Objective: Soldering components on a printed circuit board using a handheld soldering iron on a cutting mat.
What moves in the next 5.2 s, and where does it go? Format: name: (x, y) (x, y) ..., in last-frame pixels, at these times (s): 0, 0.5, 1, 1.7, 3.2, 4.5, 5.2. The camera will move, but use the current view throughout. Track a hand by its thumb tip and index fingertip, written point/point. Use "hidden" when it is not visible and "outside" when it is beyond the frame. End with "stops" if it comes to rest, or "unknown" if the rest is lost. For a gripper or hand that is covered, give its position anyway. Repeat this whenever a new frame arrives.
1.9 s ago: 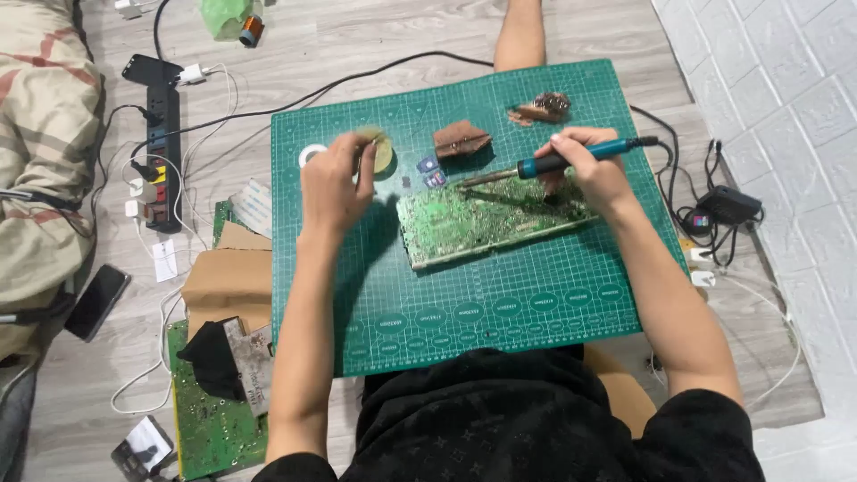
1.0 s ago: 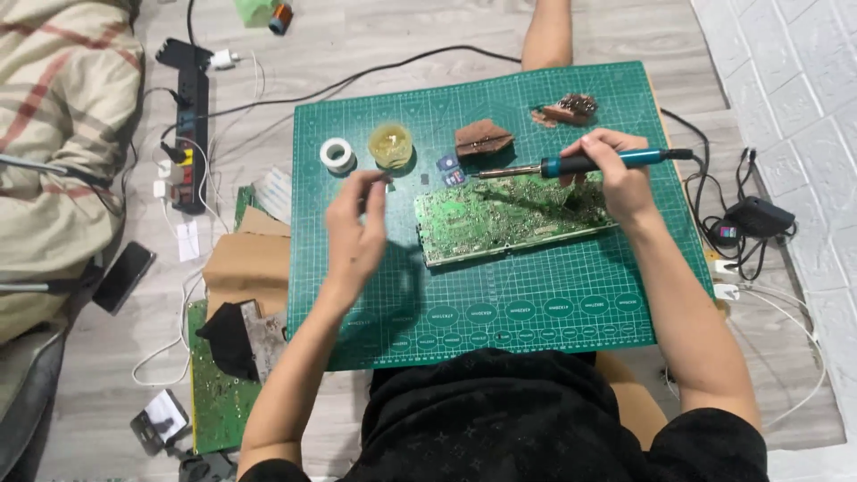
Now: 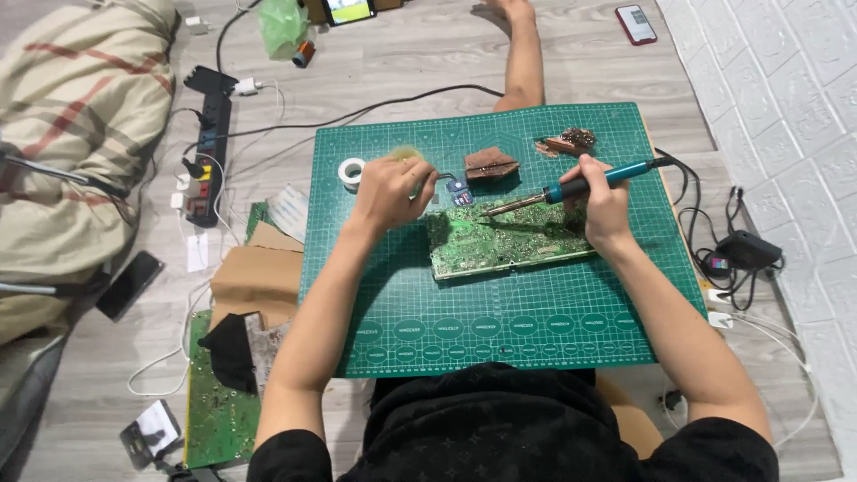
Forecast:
right hand: (585, 158)/(563, 181) (578, 159)/(558, 180) (586, 157)/(565, 177) (568, 160)/(550, 179) (576, 155)/(557, 175) (572, 159)/(553, 178) (564, 163)/(546, 181)

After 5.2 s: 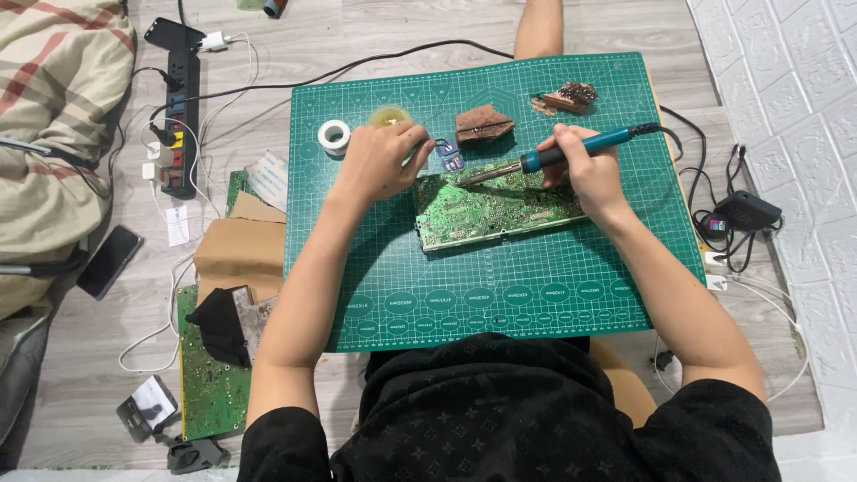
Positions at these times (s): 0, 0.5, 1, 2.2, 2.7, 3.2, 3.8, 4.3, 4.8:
right hand: (560, 127)/(540, 148) (577, 118)/(553, 139) (551, 131)/(535, 149) (561, 126)/(544, 145) (569, 121)/(549, 143) (555, 131)/(539, 150) (568, 127)/(549, 146) (548, 136)/(534, 152) (574, 125)/(555, 146)

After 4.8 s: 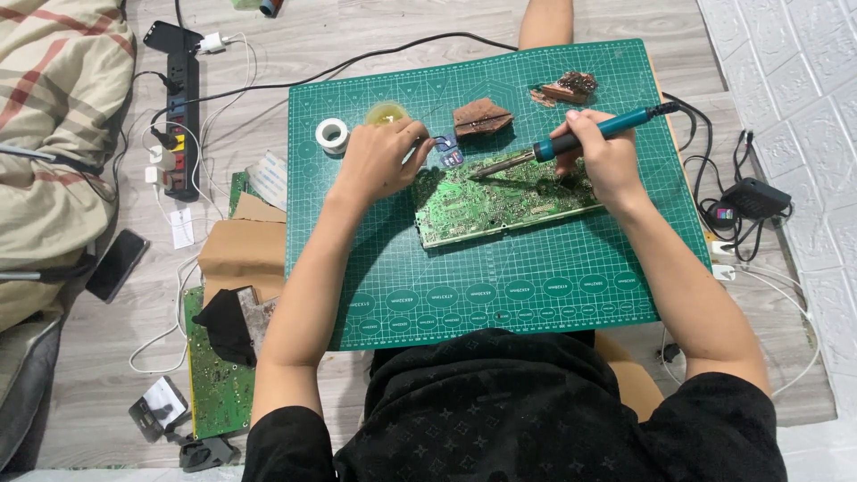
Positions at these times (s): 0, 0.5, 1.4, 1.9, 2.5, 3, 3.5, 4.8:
teal soldering iron: (562, 143) (549, 150) (555, 147) (548, 149) (539, 155) (548, 149) stops
right hand: (572, 112)/(554, 134) (558, 123)/(540, 142) (563, 119)/(548, 137) (553, 122)/(537, 140) (547, 129)/(528, 145) (555, 120)/(539, 139) (559, 121)/(541, 139) (552, 127)/(538, 140)

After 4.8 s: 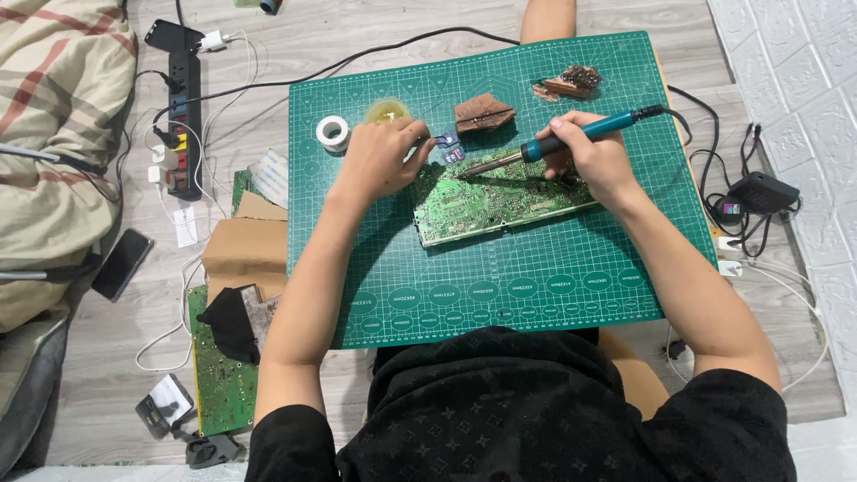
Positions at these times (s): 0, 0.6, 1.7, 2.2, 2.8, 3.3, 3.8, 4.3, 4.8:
curved black tweezers: (418, 143) (417, 144) (404, 161) (416, 166) (414, 164) (417, 165) (422, 167) (438, 159) (435, 150)
left hand: (428, 140)/(422, 139) (428, 140)/(420, 139) (414, 159)/(399, 167) (419, 179)/(412, 172) (415, 167)/(416, 164) (421, 169)/(420, 169) (423, 165)/(418, 172) (439, 154)/(434, 163) (439, 145)/(429, 153)

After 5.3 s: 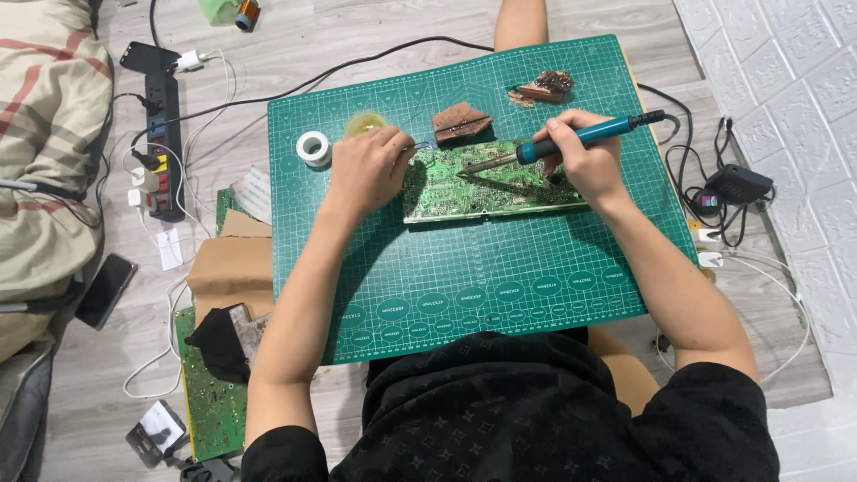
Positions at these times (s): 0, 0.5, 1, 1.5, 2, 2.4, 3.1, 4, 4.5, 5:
teal soldering iron: (545, 147) (545, 149) (543, 148) (548, 146) (616, 131) (640, 138) (631, 150) (551, 140) stops
curved black tweezers: (411, 149) (413, 152) (416, 148) (414, 144) (404, 135) (389, 128) (388, 130) (406, 165) stops
long green circuit board: (489, 181) (489, 181) (487, 180) (491, 176) (478, 166) (486, 170) stops
left hand: (410, 144)/(406, 147) (415, 147)/(409, 151) (418, 143)/(411, 152) (417, 139)/(411, 148) (401, 131)/(399, 134) (385, 123)/(384, 124) (383, 128)/(382, 131) (408, 171)/(402, 162) stops
right hand: (550, 119)/(535, 138) (550, 118)/(535, 139) (548, 120)/(535, 140) (555, 116)/(538, 138) (638, 101)/(621, 125) (675, 102)/(661, 116) (649, 112)/(635, 145) (556, 120)/(548, 130) (562, 107)/(550, 125) (562, 108)/(548, 123)

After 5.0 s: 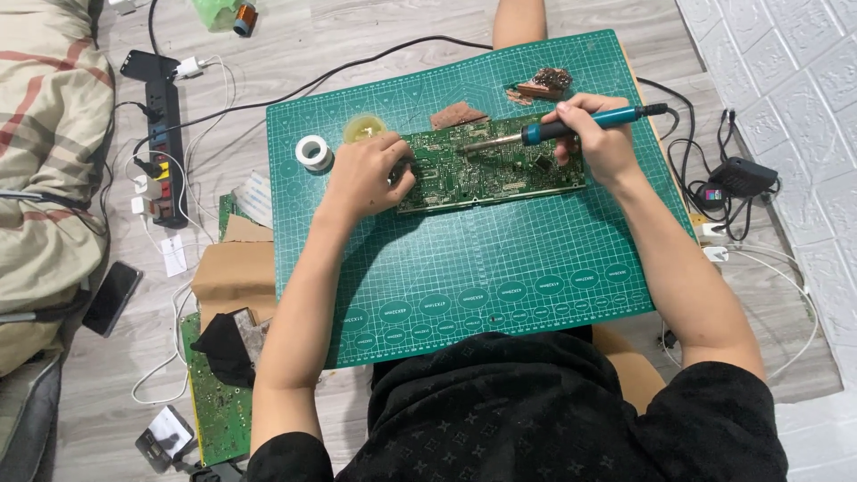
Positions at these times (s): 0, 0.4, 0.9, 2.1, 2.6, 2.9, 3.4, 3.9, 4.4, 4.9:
teal soldering iron: (550, 130) (554, 132) (565, 128) (580, 116) (581, 117) (585, 120) (588, 125) (598, 126) (600, 125) (573, 133)
right hand: (560, 103)/(546, 119) (565, 102)/(552, 121) (563, 108)/(563, 116) (588, 91)/(582, 104) (590, 88)/(586, 109) (594, 88)/(588, 112) (596, 91)/(588, 114) (610, 88)/(598, 115) (612, 88)/(602, 112) (574, 102)/(572, 122)

